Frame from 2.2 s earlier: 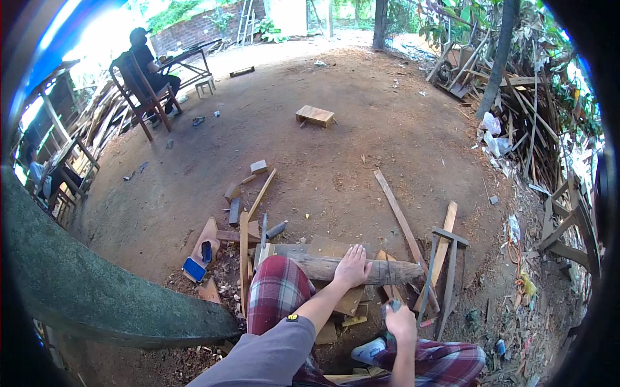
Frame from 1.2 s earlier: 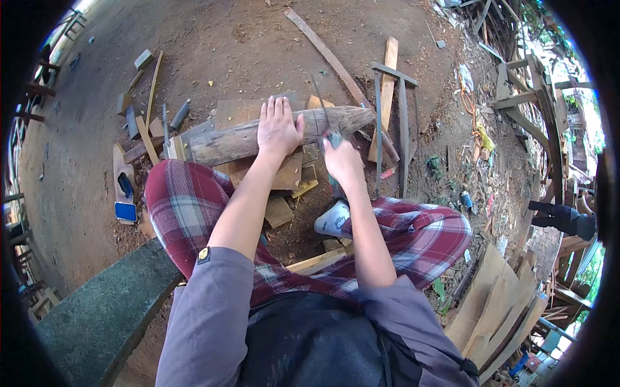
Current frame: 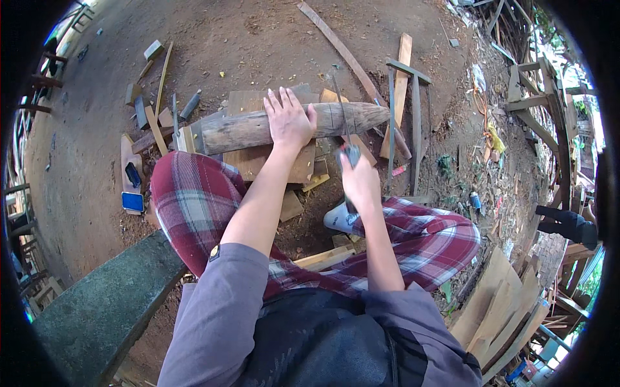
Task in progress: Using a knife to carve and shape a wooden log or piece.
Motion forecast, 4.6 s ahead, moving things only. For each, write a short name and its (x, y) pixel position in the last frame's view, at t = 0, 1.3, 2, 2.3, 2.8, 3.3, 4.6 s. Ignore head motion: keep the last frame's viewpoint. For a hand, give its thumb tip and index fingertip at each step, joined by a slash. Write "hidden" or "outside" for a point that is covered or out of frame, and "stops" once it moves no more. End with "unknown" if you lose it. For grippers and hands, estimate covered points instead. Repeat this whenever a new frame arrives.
hand saw with cloth-wrapped handle: (349, 143) (350, 171) (347, 159) (352, 172) (342, 166) (349, 164) (344, 151)
left hand: (308, 106)/(285, 88) (304, 104)/(287, 85) (302, 108)/(283, 89) (324, 119)/(313, 103) (322, 122)/(307, 106) (321, 105)/(307, 98) (315, 111)/(307, 108)
right hand: (343, 156)/(355, 161) (344, 191)/(353, 198) (342, 173)/(354, 178) (347, 188)/(359, 195) (334, 182)/(345, 189) (344, 179)/(358, 183) (339, 165)/(348, 169)

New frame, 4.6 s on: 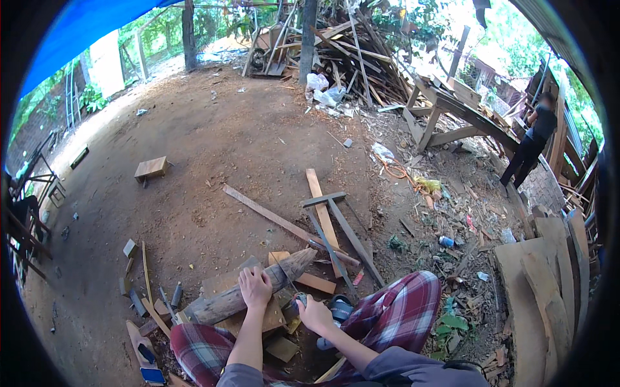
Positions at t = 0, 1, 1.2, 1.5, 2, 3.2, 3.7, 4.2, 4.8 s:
hand saw with cloth-wrapped handle: (297, 291) (297, 291) (316, 304) (295, 279) (315, 301) (303, 292) (294, 277) (320, 300) (296, 285)
right hand: (298, 302)/(308, 301) (300, 300)/(311, 301) (317, 314)/(327, 313) (298, 288)/(308, 287) (317, 309)/(325, 307) (305, 300)/(311, 299) (295, 285)/(303, 286) (323, 309)/(333, 310) (301, 294)/(312, 297)

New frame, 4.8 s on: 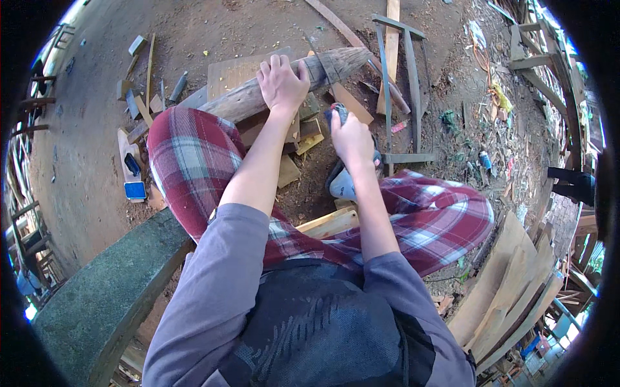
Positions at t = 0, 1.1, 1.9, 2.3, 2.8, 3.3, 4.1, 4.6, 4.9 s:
hand saw with cloth-wrapped handle: (334, 101) (329, 99) (334, 105) (334, 101) (338, 105) (340, 133) (337, 110) (333, 116) (336, 125)
weathered log with pointed end: (280, 85) (273, 87) (268, 88) (272, 88) (272, 89) (266, 88) (276, 91) stops
left hand: (302, 64)/(286, 65) (306, 71)/(293, 66) (307, 71)/(291, 65) (309, 69)/(297, 67) (311, 71)/(297, 62) (307, 77)/(294, 64) (307, 86)/(294, 66) stops
right hand: (336, 115)/(346, 124) (331, 110)/(342, 121) (333, 117)/(339, 120) (334, 112)/(341, 115) (336, 118)/(345, 123) (338, 145)/(341, 148) (335, 122)/(343, 129) (330, 127)/(335, 133) (333, 139)/(337, 140)

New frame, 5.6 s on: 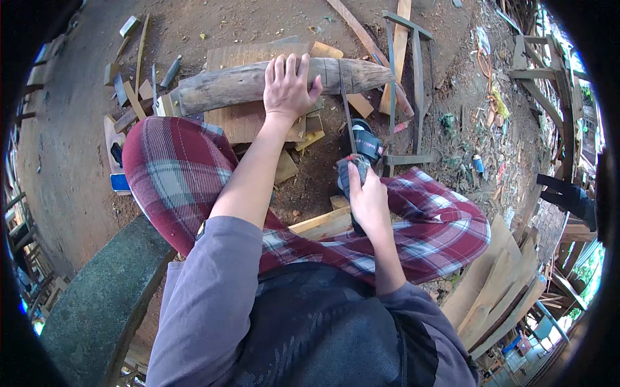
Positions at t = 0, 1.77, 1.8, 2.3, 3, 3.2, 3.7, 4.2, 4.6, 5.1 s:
hand saw with cloth-wrapped handle: (354, 150) (351, 123) (349, 112) (351, 132) (344, 86) (362, 137) (349, 96) (346, 81) (358, 122) (348, 81)
left hand: (316, 77)/(306, 57) (317, 77)/(307, 57) (317, 78)/(308, 57) (310, 80)/(303, 58) (313, 75)/(302, 55) (307, 75)/(300, 55) (309, 75)/(302, 56) (309, 75)/(305, 56) (309, 71)/(302, 53) (318, 63)/(305, 45)
right hand: (354, 166)/(356, 168) (352, 134)/(358, 148) (350, 124)/(356, 138) (354, 145)/(353, 152) (347, 98)/(356, 112) (364, 156)/(370, 165) (354, 108)/(359, 125) (352, 88)/(358, 105) (366, 139)/(372, 152) (352, 90)/(360, 106)

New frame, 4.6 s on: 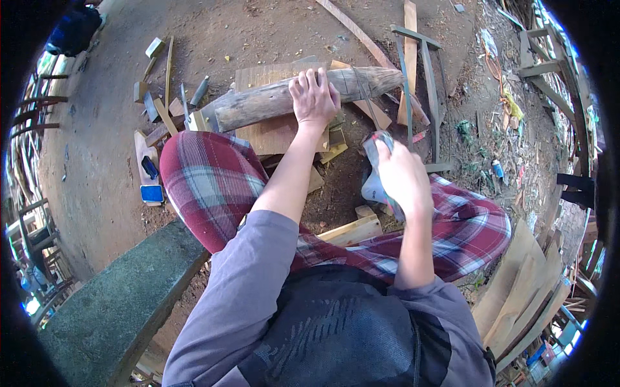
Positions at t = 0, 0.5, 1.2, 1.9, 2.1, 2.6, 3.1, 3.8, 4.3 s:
hand saw with cloth-wrapped handle: (376, 129) (364, 93) (361, 81) (371, 105) (374, 110) (379, 131) (373, 126) (373, 121) (381, 134)
left hand: (329, 86)/(321, 70) (336, 79)/(323, 62) (338, 77)/(318, 61) (333, 75)/(310, 60) (334, 75)/(313, 56) (332, 76)/(309, 60) stops
right hand: (383, 143)/(391, 156) (368, 100)/(377, 116) (363, 87)/(368, 96) (373, 113)/(380, 120) (379, 117)/(383, 126) (383, 137)/(388, 145) (376, 136)/(381, 146) (374, 132)/(378, 143) (385, 148)/(388, 158)

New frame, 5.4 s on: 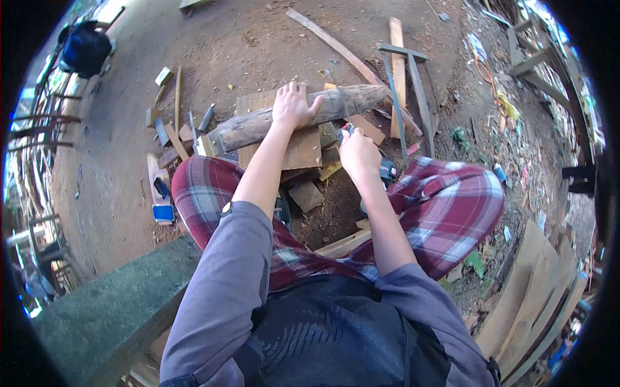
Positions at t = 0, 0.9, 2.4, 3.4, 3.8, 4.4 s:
hand saw with cloth-wrapped handle: (346, 123) (344, 123) (353, 125) (350, 111) (368, 137) (349, 118)
right hand: (345, 133)/(357, 139) (343, 134)/(354, 140) (354, 134)/(362, 143) (351, 120)/(358, 128) (372, 147)/(378, 156) (348, 127)/(354, 136)

